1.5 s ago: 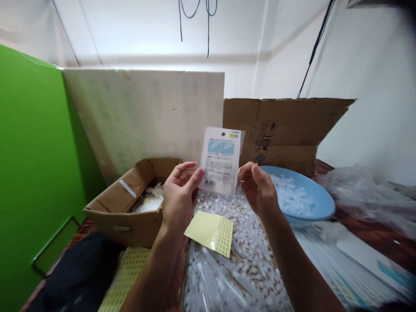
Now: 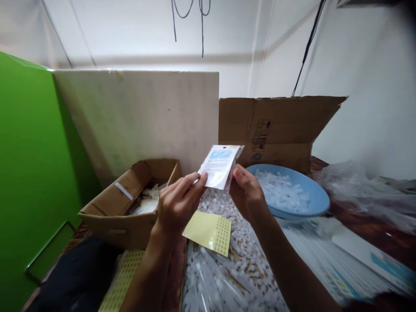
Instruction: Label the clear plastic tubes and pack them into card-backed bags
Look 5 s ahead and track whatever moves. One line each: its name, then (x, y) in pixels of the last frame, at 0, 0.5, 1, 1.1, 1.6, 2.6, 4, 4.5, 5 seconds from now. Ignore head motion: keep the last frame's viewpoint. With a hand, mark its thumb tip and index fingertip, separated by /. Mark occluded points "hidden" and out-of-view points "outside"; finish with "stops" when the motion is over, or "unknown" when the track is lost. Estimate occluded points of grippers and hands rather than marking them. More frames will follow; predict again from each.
filled card-backed plastic bag: (220, 166) (225, 155) (224, 159) (224, 159) (225, 160) (223, 161) hidden hidden hidden
stack of card-backed bags: (347, 265) (347, 265) (347, 265) (347, 265) (347, 265) (347, 265) (347, 265) (332, 253) (317, 250)
left hand: (201, 185)/(210, 177) (211, 185)/(204, 167) (204, 176)/(197, 165) (205, 177)/(199, 166) (204, 176)/(200, 169) (194, 169)/(200, 169) (205, 174)/(204, 186) outside outside/(279, 306)
right hand: (235, 170)/(231, 180) (236, 177)/(234, 176) (228, 175)/(224, 164) (227, 175)/(224, 164) (225, 178)/(224, 165) (223, 179)/(223, 165) unknown

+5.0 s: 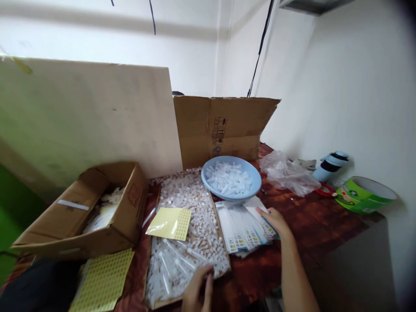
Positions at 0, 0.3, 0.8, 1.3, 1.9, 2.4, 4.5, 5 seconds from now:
stack of card-backed bags: (246, 224) (242, 226) (243, 226) (236, 228) (240, 223) stops
left hand: (210, 277)/(214, 269) (233, 221)/(224, 209) (237, 227)/(227, 215) (222, 224)/(219, 215) (224, 222)/(221, 215) outside/(291, 298) (270, 307)/(287, 299) outside
right hand: (258, 209)/(263, 215) (252, 214)/(254, 219) (247, 214)/(252, 221) (242, 215)/(247, 218) (276, 218)/(273, 213) outside unknown

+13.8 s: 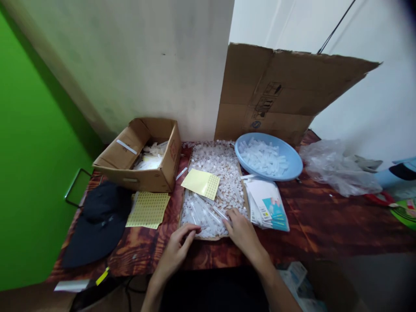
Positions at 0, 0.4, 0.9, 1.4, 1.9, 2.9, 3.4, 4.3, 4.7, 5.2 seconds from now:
partly used yellow sticker sheet: (202, 183) (202, 183) (202, 183) (203, 185) (201, 166) (217, 161) (219, 159) (220, 158) (220, 157) (223, 157)
clear plastic tube: (220, 213) (238, 218) (249, 202) (239, 154) (230, 149) (243, 157) (243, 158) (244, 160) stops
left hand: (195, 233)/(200, 230) (207, 234)/(212, 228) (191, 234)/(208, 230) (202, 182)/(198, 165) (196, 155)/(200, 149) (225, 159)/(229, 155) stops
right hand: (226, 219)/(225, 219) (236, 220)/(233, 216) (244, 203)/(239, 196) (245, 140)/(240, 136) (221, 150)/(220, 146) (227, 156)/(230, 165) (232, 158)/(230, 165) (232, 159)/(234, 168) (233, 159)/(234, 167) (234, 158)/(238, 168)

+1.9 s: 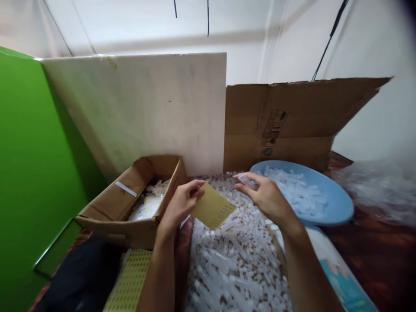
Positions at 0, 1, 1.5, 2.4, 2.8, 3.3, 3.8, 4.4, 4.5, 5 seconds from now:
partly used yellow sticker sheet: (212, 206) (233, 202) (234, 198) (235, 197) (235, 195) (240, 196) (241, 197) (237, 200) stops
clear plastic tube: (248, 182) (271, 193) (271, 196) (274, 200) (274, 198) (277, 198) (278, 201) (273, 202) (274, 204) (276, 205)
left hand: (204, 192)/(209, 184) (244, 198)/(249, 193) (244, 197)/(247, 195) (247, 198)/(247, 193) (247, 196)/(247, 194) (245, 195)/(250, 195) (245, 195)/(252, 197) (240, 198)/(245, 197) stops
right hand: (235, 184)/(233, 179) (246, 193)/(252, 207) (254, 196)/(254, 208) (254, 198)/(261, 213) (256, 197)/(261, 212) (257, 197)/(267, 214) (256, 197)/(271, 217) (250, 199)/(260, 219) (250, 200)/(260, 220) (252, 200)/(256, 218)

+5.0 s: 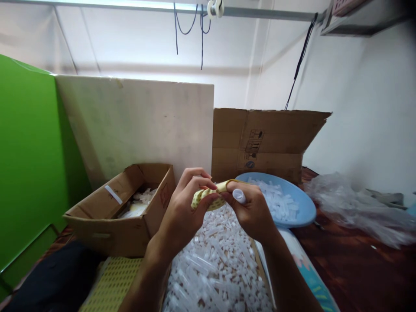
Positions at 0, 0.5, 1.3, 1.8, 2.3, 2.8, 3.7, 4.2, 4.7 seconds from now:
partly used yellow sticker sheet: (212, 195) (211, 197) (211, 197) (214, 184) (212, 178) (207, 192) hidden hidden (214, 200)
clear plastic tube: (239, 196) (237, 197) (236, 198) (229, 197) (224, 198) (226, 198) hidden hidden (278, 175)
left hand: (214, 191)/(217, 190) (211, 191)/(215, 195) (210, 191)/(214, 194) (210, 191)/(211, 195) (217, 194)/(217, 200) (218, 197)/(218, 185) unknown
right hand: (223, 193)/(225, 206) (221, 197)/(225, 210) (220, 197)/(224, 209) (226, 197)/(219, 202) (223, 198)/(215, 200) (224, 200)/(214, 201) (194, 197)/(192, 204) unknown

